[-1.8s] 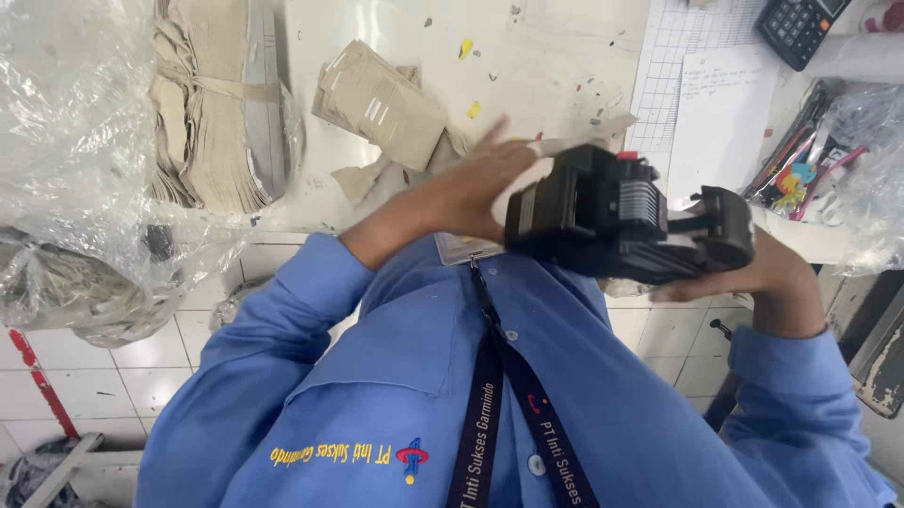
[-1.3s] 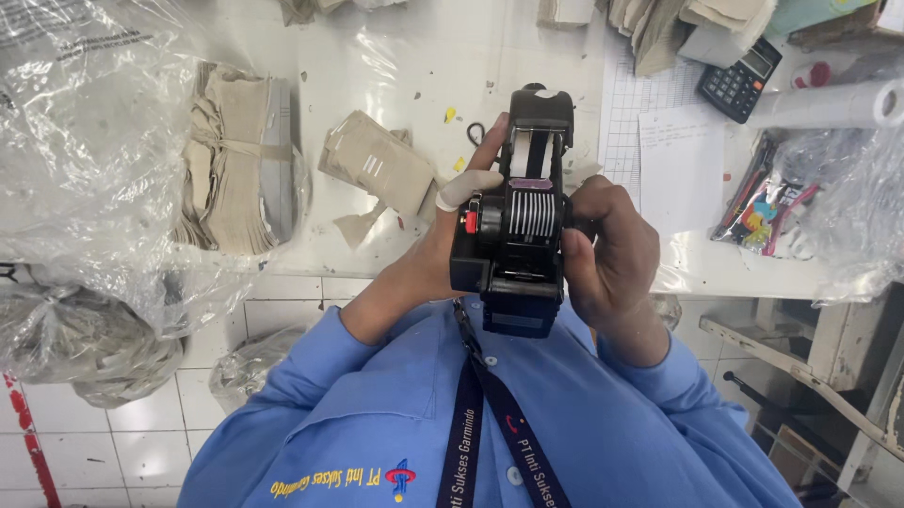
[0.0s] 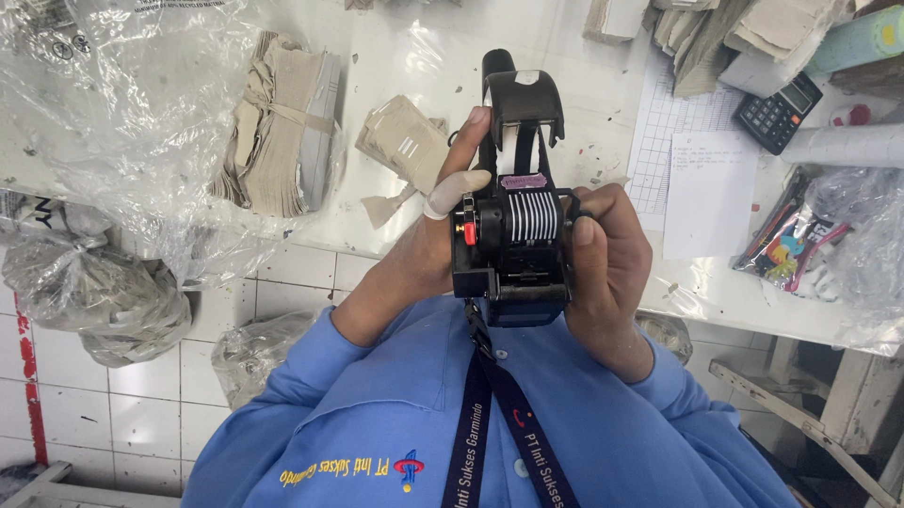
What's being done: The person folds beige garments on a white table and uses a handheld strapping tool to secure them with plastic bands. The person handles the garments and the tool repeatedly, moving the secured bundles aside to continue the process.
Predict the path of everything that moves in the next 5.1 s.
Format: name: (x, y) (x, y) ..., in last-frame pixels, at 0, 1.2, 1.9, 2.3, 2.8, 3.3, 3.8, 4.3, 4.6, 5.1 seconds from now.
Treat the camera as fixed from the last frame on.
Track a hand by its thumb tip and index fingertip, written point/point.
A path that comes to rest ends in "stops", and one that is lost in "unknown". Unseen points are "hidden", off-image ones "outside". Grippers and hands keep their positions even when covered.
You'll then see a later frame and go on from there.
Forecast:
black handheld label gun: (516, 202) (626, 279) (633, 171) (631, 178) stops
small bundle of beige fabric pieces: (405, 145) (405, 145) (444, 189) (440, 174) (483, 162) (470, 149) (470, 149) (463, 142) (473, 143) (464, 135)
left hand: (525, 242)/(496, 183) (569, 354)/(604, 253) (472, 210)/(449, 192) (464, 252)/(481, 195) (472, 155)/(464, 121) (513, 198)/(505, 183) (504, 171)/(498, 173) (509, 195)/(496, 194) (454, 147)/(456, 143) (452, 136)/(454, 133)
right hand: (588, 228)/(558, 235) (646, 262)/(676, 214) (616, 196)/(698, 187) (488, 229)/(504, 182) (534, 163)/(510, 198) (532, 221)/(536, 219) (550, 198)/(552, 194) (540, 152)/(543, 149) (499, 142)/(502, 136) (461, 127)/(467, 121)

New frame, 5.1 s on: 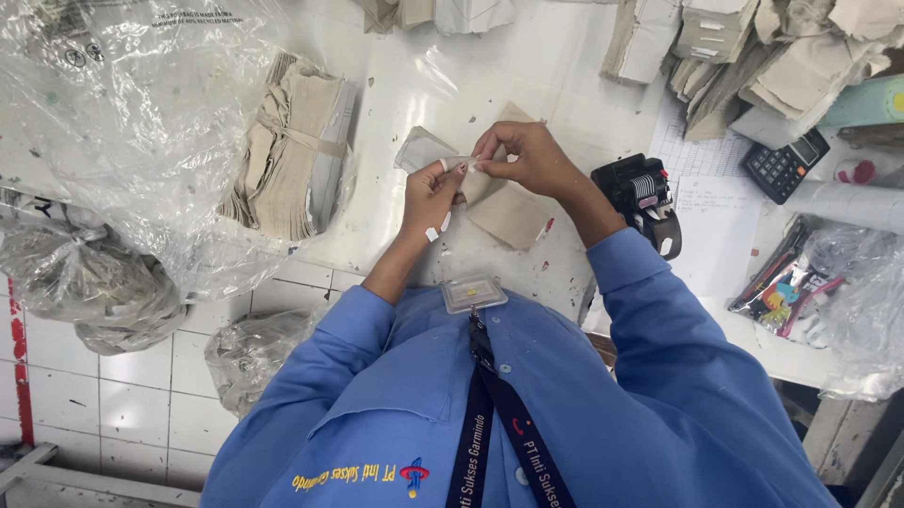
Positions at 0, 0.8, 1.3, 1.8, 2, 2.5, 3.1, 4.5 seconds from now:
small bundle of beige fabric pieces: (480, 183) (472, 242) (837, 12) (797, 97) stops
large stack of beige fabric pieces: (294, 148) (294, 142) (340, 156) (451, 218) (471, 224) (477, 215) (477, 223) (459, 189)
beige fabric tie strip: (299, 138) (303, 144) (348, 151) (445, 207) (469, 232) (507, 226) (324, 105) (324, 105)
left hand: (466, 175)/(468, 171) (337, 212)/(270, 158) (332, 179)/(305, 163) (454, 251)/(412, 187) (483, 282)/(437, 222) (484, 256)/(472, 226) (465, 233)/(395, 193) (424, 201)/(422, 179)
right hand: (477, 172)/(483, 166) (471, 269)/(485, 211) (889, 34)/outside (438, 225)/(448, 212) (491, 222)/(498, 233) (554, 246)/(535, 206) (527, 260)/(569, 235) (531, 243)/(526, 229)

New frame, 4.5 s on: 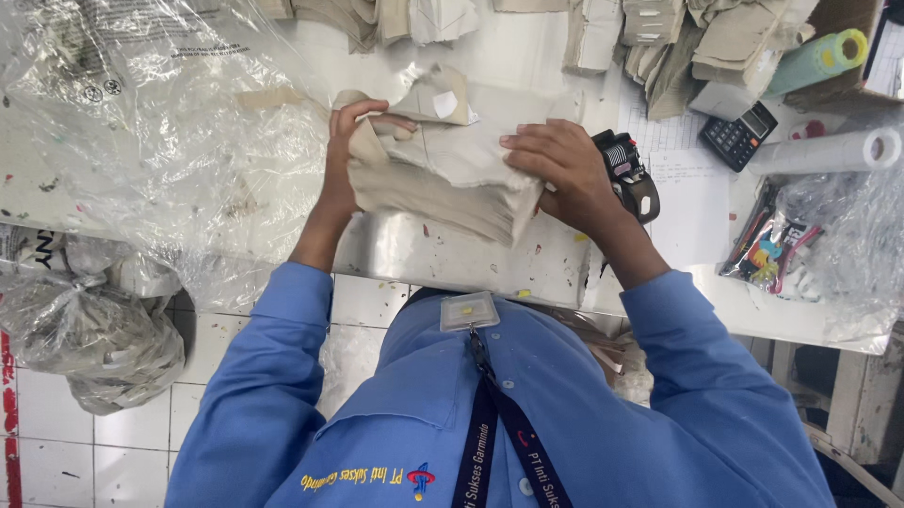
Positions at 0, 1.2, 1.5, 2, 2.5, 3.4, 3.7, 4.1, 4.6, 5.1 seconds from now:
black handheld label gun: (627, 179) (627, 179) (627, 179) (627, 179) (627, 179) (627, 179) (615, 179) (563, 232) (501, 234) (505, 239)
large stack of beige fabric pieces: (445, 162) (474, 143) (470, 133) (460, 139) (448, 156) (457, 143) (465, 141) (463, 152) (455, 140) (461, 137)
left hand: (413, 152)/(409, 131) (448, 116)/(426, 99) (437, 83)/(415, 87) (479, 244)/(485, 205) (447, 188)/(430, 201) (452, 216)/(440, 218) (460, 188)/(448, 183) (449, 195)/(448, 192) (445, 187)/(440, 188) (449, 197)/(444, 197)
right hand: (515, 183)/(507, 163) (503, 94)/(506, 79) (465, 108)/(466, 71) (492, 95)/(501, 69) (490, 123)/(507, 99) (572, 202)/(620, 172) (604, 227)/(627, 232) (568, 286)/(583, 276) (523, 277)/(534, 259) (533, 276)/(534, 258)

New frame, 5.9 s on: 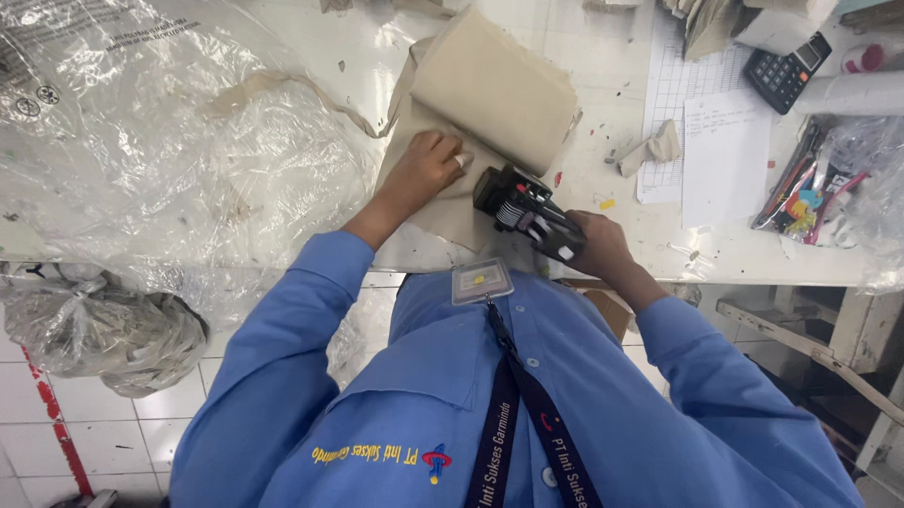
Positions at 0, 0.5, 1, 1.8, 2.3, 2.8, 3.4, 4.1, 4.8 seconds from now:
right hand: (567, 264)/(567, 239) (565, 257)/(565, 240) (564, 277)/(569, 243) (567, 256)/(563, 235) (566, 261)/(563, 238) (568, 258)/(567, 242) (573, 255)/(571, 235) (568, 260)/(570, 240) (542, 260)/(552, 246)

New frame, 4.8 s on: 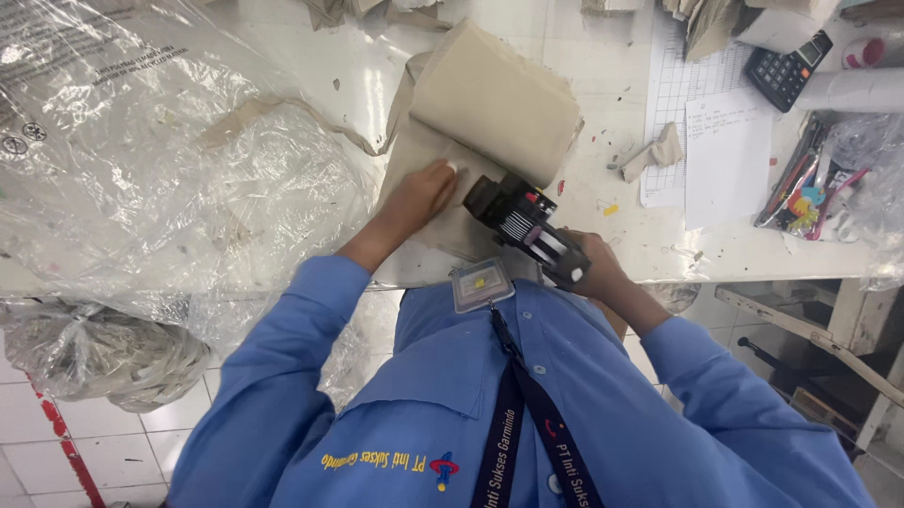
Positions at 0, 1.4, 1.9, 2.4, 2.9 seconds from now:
black handheld label gun: (524, 226) (520, 216) (641, 201) (645, 196) (638, 194)
large stack of beige fabric pieces: (480, 130) (480, 134) (486, 140) (494, 152) (486, 154)
left hand: (459, 192)/(453, 200) (454, 202)/(451, 197) (510, 220)/(510, 201) (529, 180)/(535, 133) (454, 180)/(442, 192)
right hand: (551, 276)/(560, 260) (542, 269)/(559, 261) (621, 261)/(642, 253) (629, 252)/(643, 238) (626, 254)/(651, 252)

